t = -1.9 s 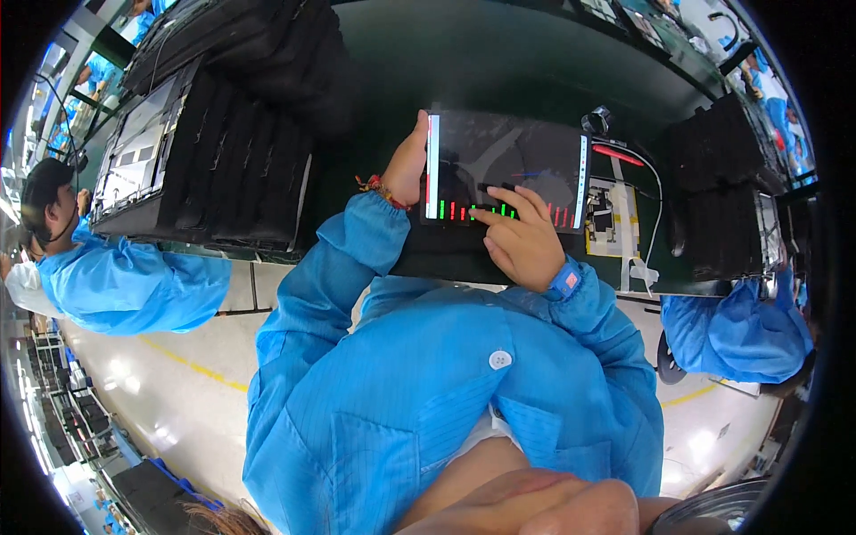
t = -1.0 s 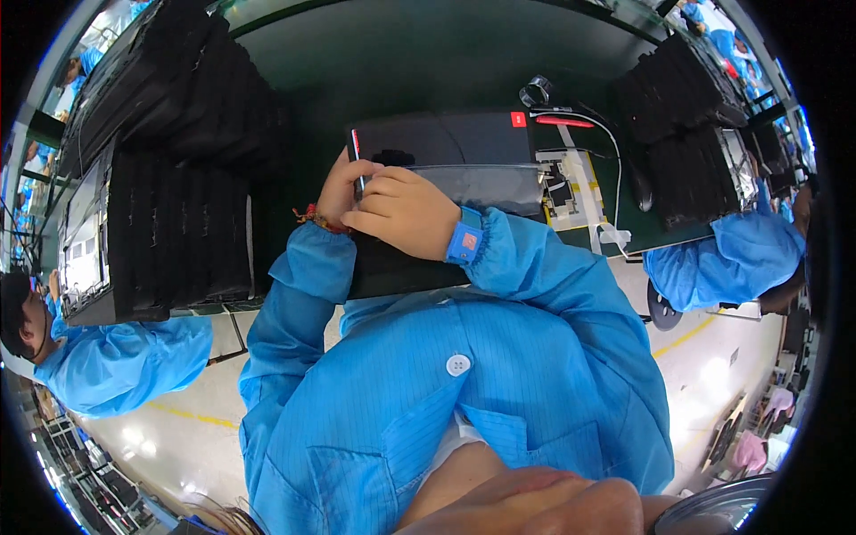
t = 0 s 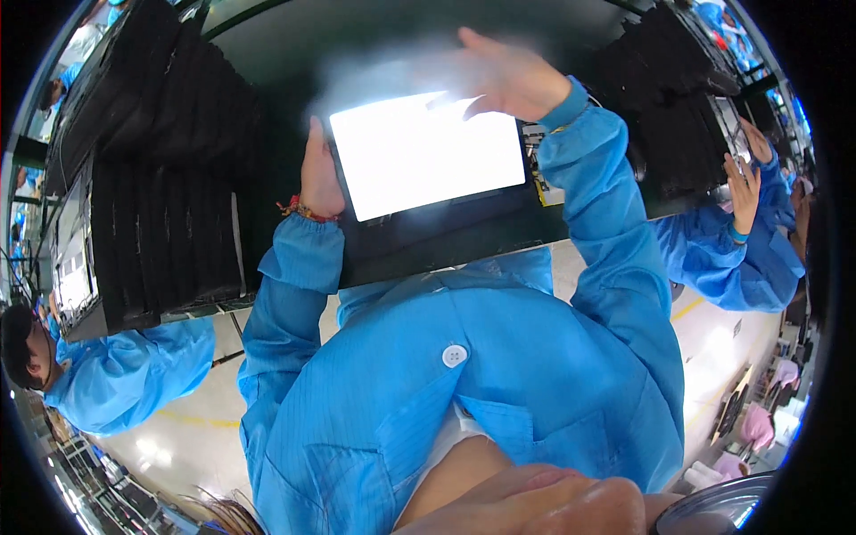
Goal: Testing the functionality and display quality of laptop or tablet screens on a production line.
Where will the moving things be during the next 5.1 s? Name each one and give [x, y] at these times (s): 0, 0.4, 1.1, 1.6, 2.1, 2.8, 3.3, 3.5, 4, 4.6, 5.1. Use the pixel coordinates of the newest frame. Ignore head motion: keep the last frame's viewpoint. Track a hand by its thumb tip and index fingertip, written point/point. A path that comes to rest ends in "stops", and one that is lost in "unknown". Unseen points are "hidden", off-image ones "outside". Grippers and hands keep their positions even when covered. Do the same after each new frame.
left hand: [313, 120]/[359, 110] [306, 123]/[355, 114] [379, 143]/[374, 122] [351, 118]/[371, 122] [328, 117]/[364, 120] [318, 114]/[361, 112] [311, 119]/[358, 111] [312, 119]/[356, 112] [313, 119]/[351, 112] stops
right hand: [469, 39]/[420, 62] [505, 127]/[500, 117] [420, 136]/[399, 118] [610, 119]/[610, 130] [573, 151]/[573, 154] [418, 193]/[396, 172] [411, 211]/[394, 174] [470, 181]/[462, 146] [528, 189]/[531, 182] [524, 195]/[530, 199] [471, 218]/[478, 215]

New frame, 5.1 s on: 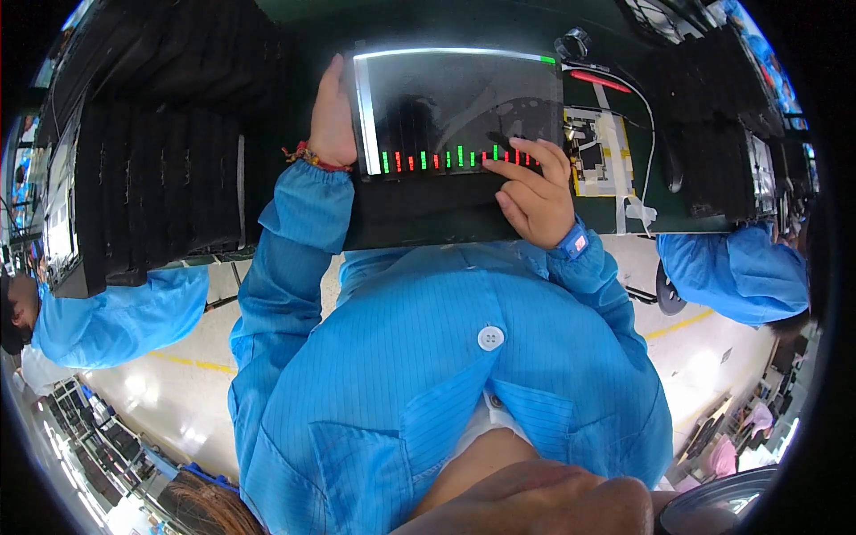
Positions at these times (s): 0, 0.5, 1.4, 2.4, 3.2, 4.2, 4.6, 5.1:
tablet screen assembly with protective film: [457, 112] [458, 111] [452, 112] [424, 108] [458, 109] [450, 111] [446, 113] [428, 112]
left hand: [340, 61]/[380, 60] [342, 62]/[380, 63] [336, 62]/[383, 56] [306, 65]/[350, 60] [339, 56]/[388, 62] [330, 62]/[378, 64] [322, 64]/[365, 65] [311, 66]/[358, 63]
right hand: [502, 194]/[510, 192] [487, 193]/[487, 185] [561, 107]/[562, 95] [559, 119]/[559, 108] [671, 159]/[680, 144] [559, 124]/[561, 101] [563, 124]/[560, 104] [566, 110]/[567, 99]

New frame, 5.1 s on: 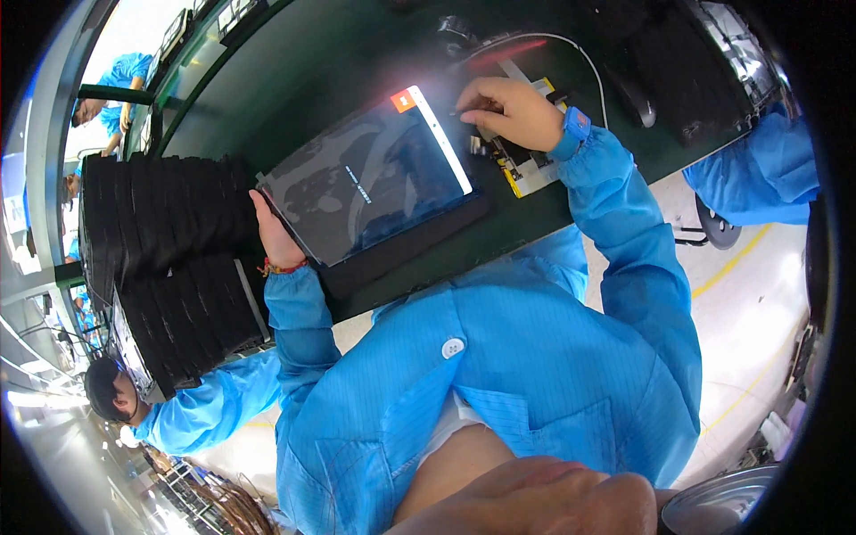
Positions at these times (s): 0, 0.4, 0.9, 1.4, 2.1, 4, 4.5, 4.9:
left hand: [254, 193]/[287, 171] [251, 194]/[285, 170] [256, 188]/[289, 164] [266, 180]/[293, 165] [264, 179]/[298, 162] [265, 179]/[299, 162] [262, 183]/[297, 165] [257, 190]/[288, 170]
right hand: [468, 115]/[466, 102] [468, 128]/[465, 127] [498, 97]/[491, 83] [619, 80]/[616, 58] [487, 204]/[477, 191] [464, 73]/[457, 64] [476, 79]/[472, 71] [466, 122]/[461, 112]

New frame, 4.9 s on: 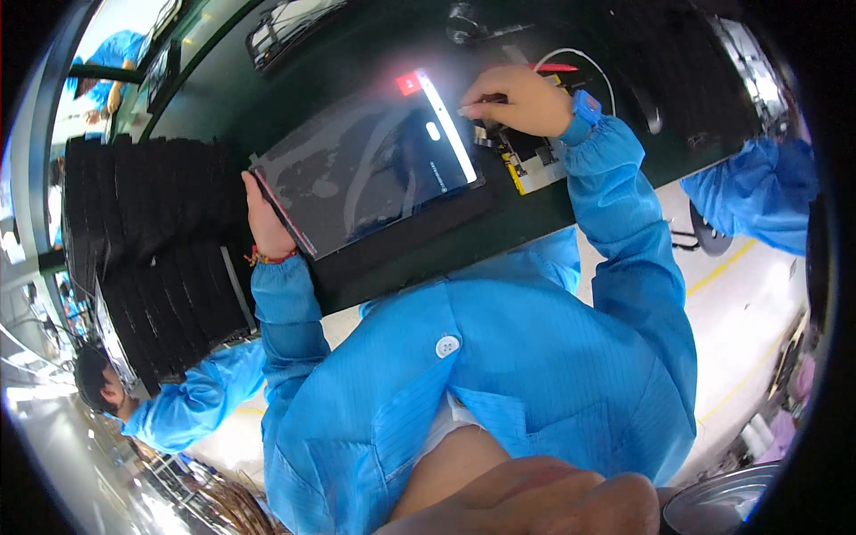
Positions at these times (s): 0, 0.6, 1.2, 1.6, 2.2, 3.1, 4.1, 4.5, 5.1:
tablet screen assembly with protective film: [366, 165] [361, 164] [369, 162] [370, 163] [368, 162] [375, 162] [375, 159] [375, 158] [411, 252]
white charging cable: [593, 62] [601, 67] [591, 67] [588, 66] [581, 63] [553, 62] stops
right hand: [472, 112]/[466, 102] [467, 123]/[464, 114] [472, 130]/[465, 112] [470, 133]/[467, 114] [465, 106]/[476, 88] [541, 90]/[537, 90] [514, 147]/[488, 102] [512, 132]/[497, 84] [537, 111]/[528, 73]

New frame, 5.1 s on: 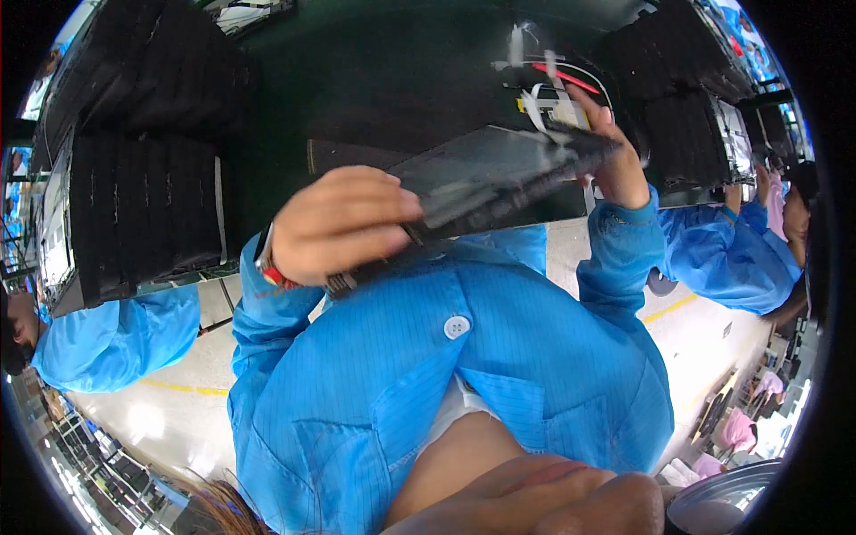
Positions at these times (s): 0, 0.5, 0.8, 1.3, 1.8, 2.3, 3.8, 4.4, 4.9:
tablet screen assembly with protective film: [475, 187] [421, 144] [420, 144] [420, 144] [420, 144] [420, 144] [420, 144] hidden hidden
tablet screen assembly with protective film: [56, 221] [56, 221] [56, 221] hidden hidden hidden [67, 206] [137, 246] [416, 145]
red marker pen: [566, 78] [556, 74] [568, 77] [568, 154] [556, 150] [558, 140] [582, 68] stops
black foam pad: hidden hidden hidden hidden hidden hidden [102, 237] [197, 311] [392, 187]
left hand: [378, 238]/[397, 220] [327, 184]/[357, 162] [497, 192]/[518, 178] [473, 193]/[473, 147] [468, 196]/[472, 150] [462, 194]/[470, 148] [43, 279]/[38, 263] [94, 389]/[75, 357] [290, 190]/[293, 175]
right hand: [584, 118]/[575, 93] [554, 94]/[549, 68] [587, 88]/[583, 73] [516, 149]/[519, 150] [505, 144]/[522, 156] [511, 133]/[526, 143] [98, 250]/[108, 127] [219, 200]/[250, 12] [540, 157]/[522, 129]

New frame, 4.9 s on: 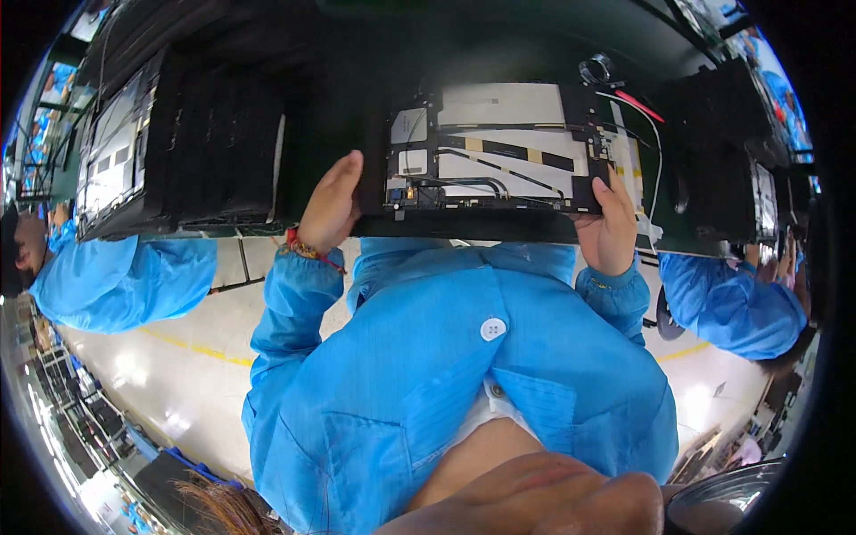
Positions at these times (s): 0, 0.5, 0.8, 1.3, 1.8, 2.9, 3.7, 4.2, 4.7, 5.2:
tablet screen assembly with protective film: [492, 147] [485, 202] [495, 209] [507, 162] [460, 149] [472, 133] stops
black foam pad: [468, 181] hidden hidden hidden [468, 141] stops
left hand: [362, 162]/[363, 149] [448, 233]/[452, 232] [457, 242]/[460, 242] [431, 139]/[430, 111] [406, 119]/[406, 108] [601, 169]/[604, 149] [571, 168]/[565, 165] stops
right hand: [602, 183]/[590, 154] [594, 186]/[607, 135] [578, 209]/[555, 161] [639, 147]/[630, 103] [606, 146]/[608, 124] [606, 159]/[598, 150] [600, 159]/[596, 152] [589, 169]/[590, 158] [594, 164]/[595, 160] [589, 172]/[593, 169]

